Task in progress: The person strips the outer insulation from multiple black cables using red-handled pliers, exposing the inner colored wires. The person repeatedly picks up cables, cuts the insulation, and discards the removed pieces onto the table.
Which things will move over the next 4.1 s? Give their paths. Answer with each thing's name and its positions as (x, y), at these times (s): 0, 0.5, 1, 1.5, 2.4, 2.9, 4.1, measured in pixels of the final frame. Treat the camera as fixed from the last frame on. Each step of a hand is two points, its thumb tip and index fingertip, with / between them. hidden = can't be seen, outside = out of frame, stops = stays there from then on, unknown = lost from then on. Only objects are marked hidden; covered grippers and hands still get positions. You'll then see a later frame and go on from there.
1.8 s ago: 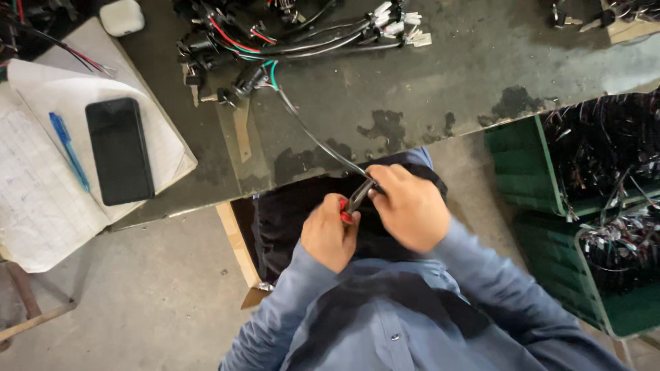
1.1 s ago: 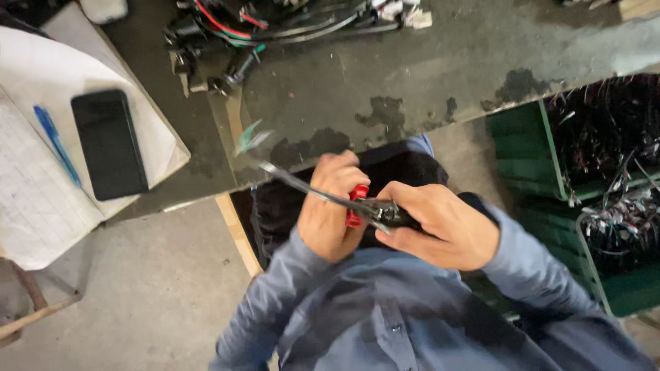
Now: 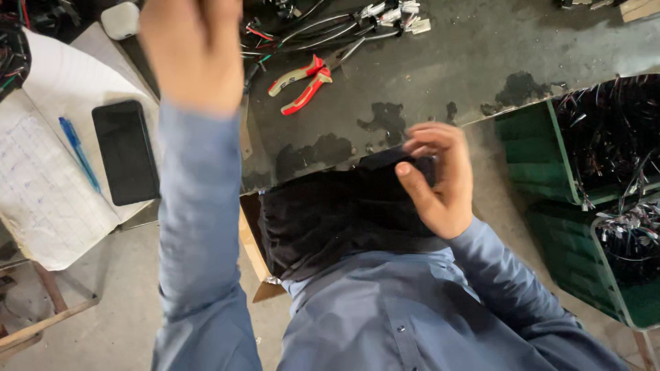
red-handled pliers: (315, 78) (315, 78) (315, 78) (315, 78) (315, 78) (315, 78) (365, 210)
black cable with key switch: hidden (404, 187) (385, 201) (267, 188) (310, 170) (299, 191) (344, 149)
right hand: (400, 168)/(415, 139) (442, 137)/(422, 160) (410, 163)/(396, 177) (360, 221)/(355, 217) (363, 218)/(345, 203) (365, 215)/(366, 200) (399, 213)/(387, 180)

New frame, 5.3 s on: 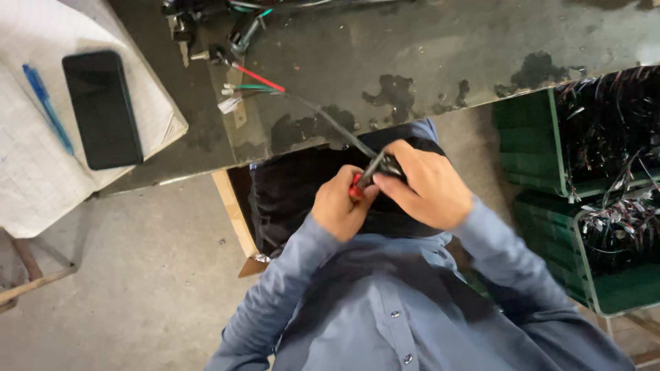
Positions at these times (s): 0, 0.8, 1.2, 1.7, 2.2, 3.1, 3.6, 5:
red-handled pliers: (362, 181) (349, 147) (321, 46) stops
black cable with key switch: (332, 123) (626, 15) hidden hidden hidden hidden hidden hidden
black cable with key switch: hidden hidden hidden (166, 22) (367, 172) (264, 182) (310, 112) (381, 87)
left hand: (375, 185)/(364, 169) (345, 155)/(336, 143) outside (252, 85)/(261, 79) (372, 196)/(371, 187) (289, 190)/(322, 192) (342, 172)/(334, 150) (352, 119)/(320, 52)
right hand: (377, 180)/(381, 160) (536, 57)/(546, 49) (386, 167)/(400, 144) (401, 84)/(403, 31) (388, 135)/(377, 125) (347, 193)/(355, 170) (353, 186)/(355, 158) (389, 168)/(387, 140)

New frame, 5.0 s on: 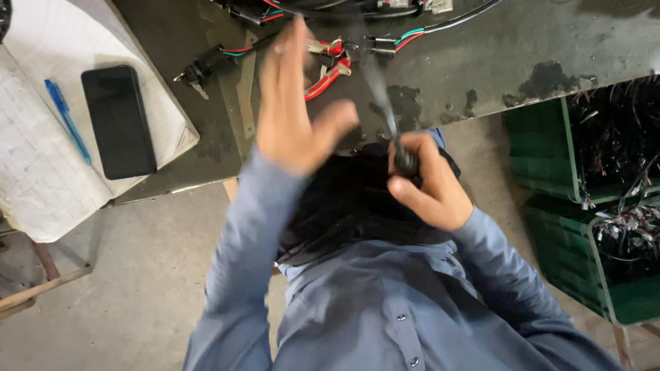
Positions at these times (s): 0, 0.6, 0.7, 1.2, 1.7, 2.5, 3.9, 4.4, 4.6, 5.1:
red-handled pliers: (330, 62) (354, 206) (361, 186) (356, 188) (354, 190) (361, 179) hidden (338, 75) stops
black cable with key switch: (383, 101) (328, 112) (330, 133) (329, 117) (324, 116) (324, 117) hidden hidden hidden hidden
black cable with key switch: (443, 26) (443, 26) (443, 26) (443, 26) (443, 26) (443, 26) outside (404, 170) (404, 170) (258, 173)
left hand: (354, 133)/(322, 70) (363, 225)/(361, 207) (366, 205)/(362, 185) (351, 204)/(342, 187) (352, 204)/(346, 184) (370, 191)/(357, 179) (421, 62)/outside (372, 196)/(379, 191) (382, 204)/(381, 187) (276, 187)/(305, 195)
right hand: (391, 181)/(390, 153) (383, 190)/(374, 156) (390, 195)/(376, 157) (376, 183)/(375, 157) (376, 184)/(374, 159) (373, 175)/(379, 153) (406, 153)/(414, 113) (390, 184)/(377, 166) (417, 155)/(399, 158) (356, 223)/(355, 214)

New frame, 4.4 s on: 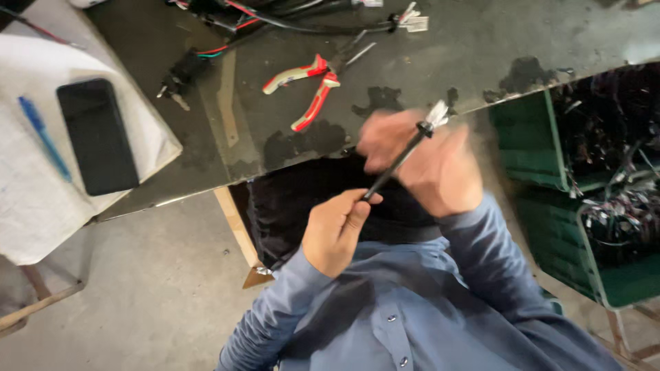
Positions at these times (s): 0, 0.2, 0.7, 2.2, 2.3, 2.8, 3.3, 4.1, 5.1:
red-handled pliers: (320, 80) (320, 80) (320, 80) (320, 80) (320, 80) (320, 80) (364, 193) (349, 194) (334, 197)
black cable with key switch: (390, 172) (389, 172) (247, 181) (279, 186) (280, 180) (348, 80) (322, 150) (310, 130) (408, 65)
left hand: (360, 200)/(367, 194) (369, 207)/(368, 190) (262, 194)/(291, 201) (350, 205)/(353, 186) (350, 213)/(355, 193) (343, 117)/(307, 66) (370, 202)/(367, 187) (352, 204)/(340, 195) (325, 200)/(322, 190)
right hand: (377, 187)/(363, 169) (400, 158)/(383, 162) (345, 227)/(344, 218) (356, 204)/(357, 183) (360, 208)/(359, 195) (382, 177)/(377, 153) (385, 199)/(372, 171) (370, 182)/(368, 159) (459, 135)/(447, 123)

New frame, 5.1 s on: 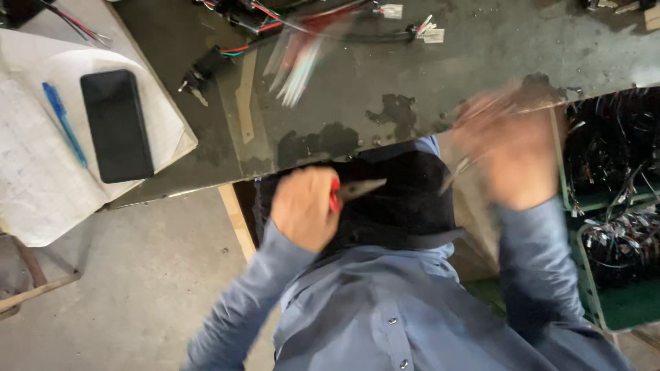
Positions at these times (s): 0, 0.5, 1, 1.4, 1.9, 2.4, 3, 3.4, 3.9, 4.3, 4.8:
red-handled pliers: (345, 193) (345, 81) stops
black cable with key switch: (330, 38) (324, 19) (274, 29) (204, 43) outside (411, 130) (324, 130) (285, 116) (293, 115) (276, 139) (303, 126)
left hand: (335, 196)/(333, 186) outside outside (230, 48)/(232, 51) (312, 14)/outside (378, 157)/(382, 149) (319, 167)/(341, 174) (321, 159)/(341, 135) (346, 177)/(334, 157) (350, 181)/(328, 149) (361, 194)/(366, 173)
right hand: (472, 137)/(461, 125) (434, 148)/(457, 124) (394, 166)/(404, 146) (390, 164)/(394, 151) (385, 173)/(387, 160) (443, 111)/(430, 99) (358, 215)/(346, 185) (364, 184)/(359, 158) (357, 189)/(365, 163) (354, 190)/(351, 163) (367, 187)/(367, 170)

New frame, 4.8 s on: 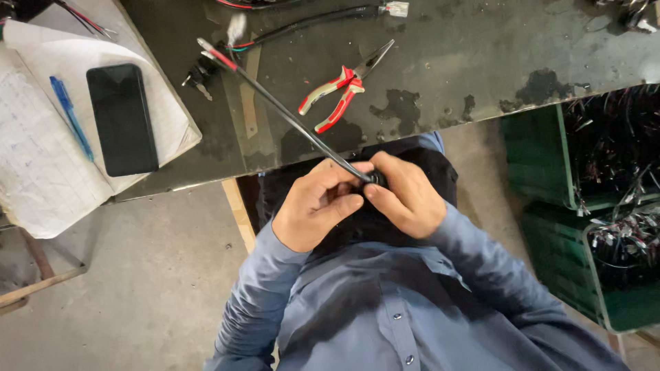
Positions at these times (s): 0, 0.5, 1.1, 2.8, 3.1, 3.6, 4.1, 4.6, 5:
red-handled pliers: (345, 88) (345, 88) (380, 191) (365, 192) (363, 71) stops
black cable with key switch: (306, 132) (388, 97) (344, 147) (438, 59) hidden hidden hidden hidden hidden
black cable with key switch: (291, 28) (291, 28) (291, 28) (291, 28) (291, 28) (401, 175) (397, 182) (283, 153) (268, 180)
left hand: (363, 199)/(368, 178) (379, 124)/(339, 79) (384, 202)/(379, 188) (359, 193)/(356, 181) (309, 64)/(293, 23) (370, 194)/(371, 187) (382, 203)/(379, 194) (278, 173)/(314, 168) (353, 195)/(347, 173)
right hand: (369, 193)/(369, 176) (395, 174)/(395, 149) (394, 203)/(384, 173) (493, 146)/(502, 125) (456, 145)/(480, 127) (423, 133)/(404, 134) (441, 125)/(418, 146) (356, 220)/(363, 189) (361, 202)/(353, 184)

